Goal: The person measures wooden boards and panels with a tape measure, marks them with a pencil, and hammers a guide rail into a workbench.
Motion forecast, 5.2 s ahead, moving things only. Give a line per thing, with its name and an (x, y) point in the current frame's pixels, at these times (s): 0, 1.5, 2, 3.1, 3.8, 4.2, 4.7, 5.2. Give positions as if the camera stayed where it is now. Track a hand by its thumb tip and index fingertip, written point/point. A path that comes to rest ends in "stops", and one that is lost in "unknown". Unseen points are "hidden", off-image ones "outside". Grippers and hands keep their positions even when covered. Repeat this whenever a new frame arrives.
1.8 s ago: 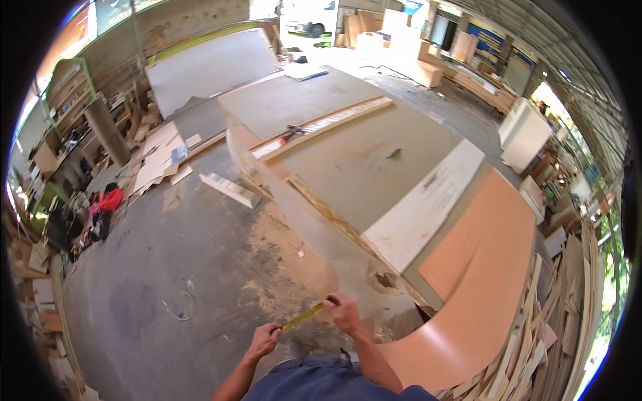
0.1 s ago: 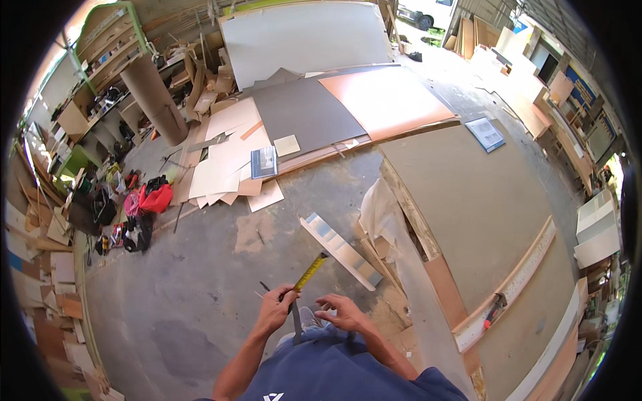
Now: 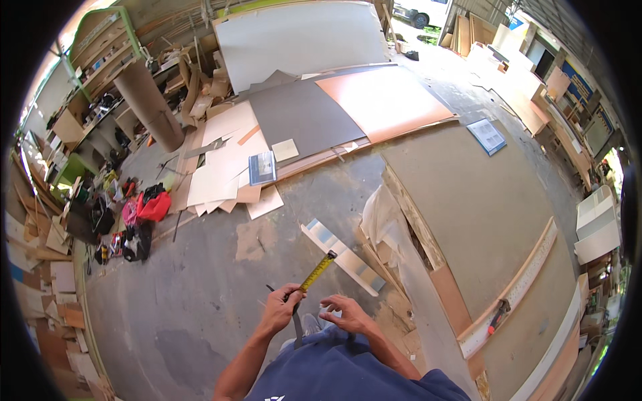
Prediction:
yellow and black tape measure: (294, 295) (405, 107) (451, 96) (502, 100) (506, 86) (511, 89) (506, 75) (498, 65)
left hand: (302, 291)/(306, 290) (393, 49)/(396, 50) (430, 44)/(430, 45) (491, 74)/(491, 76) (481, 56)/(482, 57) (489, 56)/(489, 57) (468, 36)/(466, 35) (461, 32)/(459, 30)
right hand: (323, 315)/(324, 302) (401, 106)/(407, 106) (448, 93)/(449, 95) (501, 98)/(500, 100) (505, 86)/(504, 86) (510, 89)/(510, 89) (505, 75)/(504, 75) (498, 65)/(497, 65)

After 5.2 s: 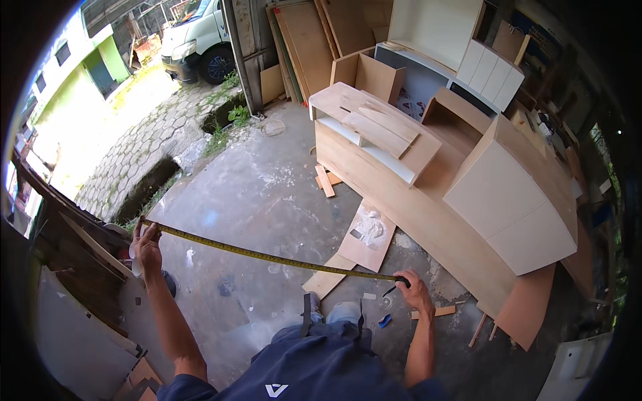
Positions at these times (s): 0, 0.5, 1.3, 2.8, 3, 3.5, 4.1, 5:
yellow and black tape measure: (402, 282) (436, 215) (452, 171) (447, 176) (441, 162) (438, 166) (446, 175) (448, 178)
left hand: (151, 226)/(144, 215) (234, 104)/(225, 105) (331, 112)/(330, 116) (293, 152)/(289, 156) (304, 140)/(299, 143) (294, 152)/(290, 155) unknown
right hand: (398, 287)/(397, 279) (434, 215)/(432, 211) (449, 168)/(448, 170) (447, 175)/(446, 176) (442, 160)/(440, 162) (436, 163)/(435, 165) (446, 175)/(445, 175) (448, 178)/(448, 178)

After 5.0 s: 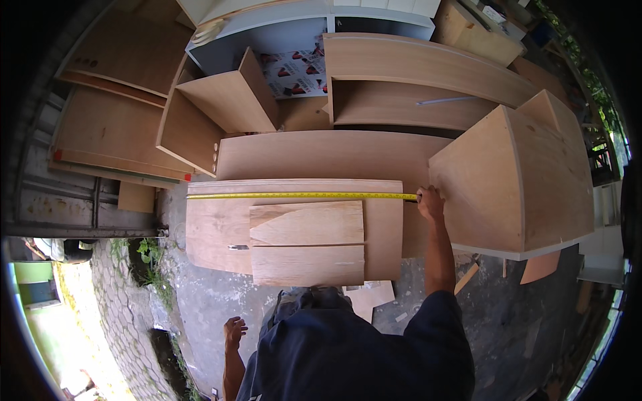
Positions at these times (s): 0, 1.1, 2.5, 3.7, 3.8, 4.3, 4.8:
yellow and black tape measure: (420, 197) (415, 196) (416, 195) (414, 196) (414, 195) (412, 189) (346, 280)
left hand: (242, 321)/(240, 318) (245, 320)/(241, 316) (253, 320)/(248, 317) (251, 322)/(247, 319) (252, 323)/(247, 319) (243, 319)/(240, 315) (210, 286)/(221, 280)
right hand: (420, 198)/(420, 195) (411, 198)/(418, 194) (414, 197)/(420, 194) (413, 197)/(420, 193) (413, 198)/(420, 192) (409, 190)/(414, 188) (336, 283)/(340, 277)

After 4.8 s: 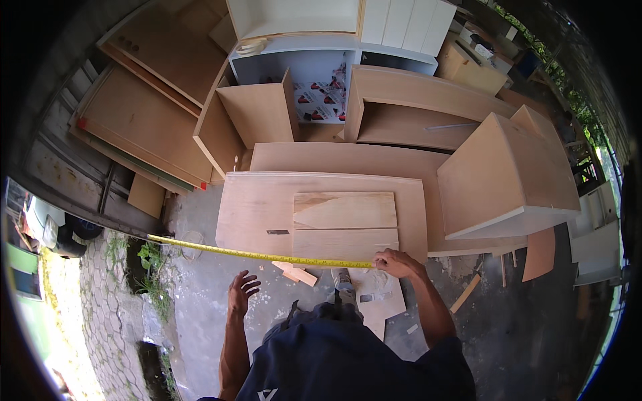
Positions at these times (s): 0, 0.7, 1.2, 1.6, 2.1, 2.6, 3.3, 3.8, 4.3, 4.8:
yellow and black tape measure: (381, 264) (315, 296) (252, 227) (222, 198) (236, 193) (233, 196) (228, 197) (224, 237) (292, 390) outside
left hand: (240, 273)/(249, 271) (234, 302)/(237, 299) (213, 325)/(216, 324) (236, 349)/(240, 349) (176, 310)/(180, 310) (178, 307)/(181, 307) (183, 314)/(187, 314) (184, 306)/(188, 307) (200, 270)/(202, 272) (279, 303)/(278, 303)
right hand: (374, 266)/(375, 263) (308, 300)/(316, 294) (244, 236)/(257, 224) (214, 207)/(227, 196) (229, 204)/(243, 187) (228, 211)/(239, 192) (224, 211)/(235, 195) (217, 251)/(231, 238) (284, 387)/(287, 393) outside

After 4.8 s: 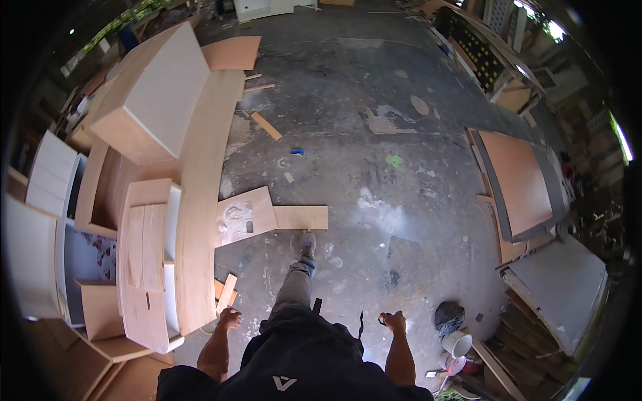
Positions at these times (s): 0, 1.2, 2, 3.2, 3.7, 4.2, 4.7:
yellow and black tape measure: (384, 320) (479, 197) hidden hidden (544, 140) (555, 145) (550, 124)
left hand: (239, 310)/(241, 311) (395, 131)/(392, 135) (457, 74)/(456, 76) (537, 83)/(537, 85) (554, 102)/(554, 103) (563, 107)/(562, 108) (564, 105)/(563, 106)
right hand: (383, 318)/(395, 319) (475, 196)/(475, 207) (475, 135)/(475, 143) (519, 125)/(518, 126) (542, 140)/(541, 143) (554, 146)/(554, 149) (556, 145)/(556, 148)

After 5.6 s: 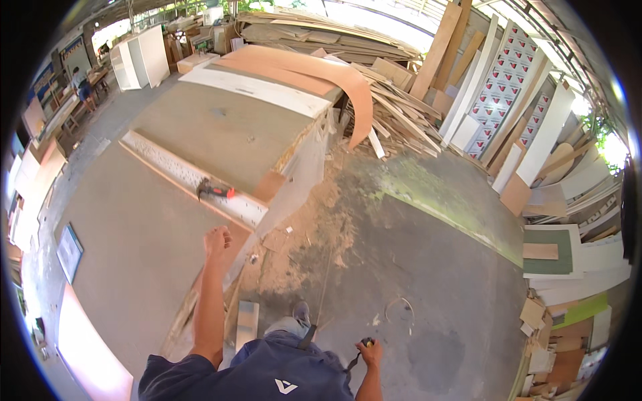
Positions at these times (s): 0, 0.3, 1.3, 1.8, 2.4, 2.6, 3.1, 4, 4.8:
yellow and black tape measure: (367, 344) (358, 264) (275, 123) stops
claw hammer with red and black handle: (214, 190) (214, 190) (236, 158) (278, 152) (288, 186) (289, 183) (252, 181) (212, 201) (221, 195)
long wooden guide rail with white face: (186, 180) (186, 180) (186, 180) (186, 180) (182, 187) (182, 188) (175, 193) (176, 202) (174, 201)
left hand: (224, 227)/(226, 230) (227, 195)/(228, 206) (249, 166)/(248, 170) (257, 190)/(248, 193) (253, 229)/(229, 236) (253, 229)/(228, 236) (221, 216)/(210, 222) (229, 223)/(218, 219) (226, 227)/(217, 224)
right hand: (356, 344)/(370, 342) (347, 270)/(362, 262) (260, 148)/(259, 144) (271, 161)/(269, 164) (283, 195)/(287, 192) (281, 192)/(286, 191) (246, 190)/(248, 196) (212, 198)/(216, 201) (215, 203)/(218, 206)

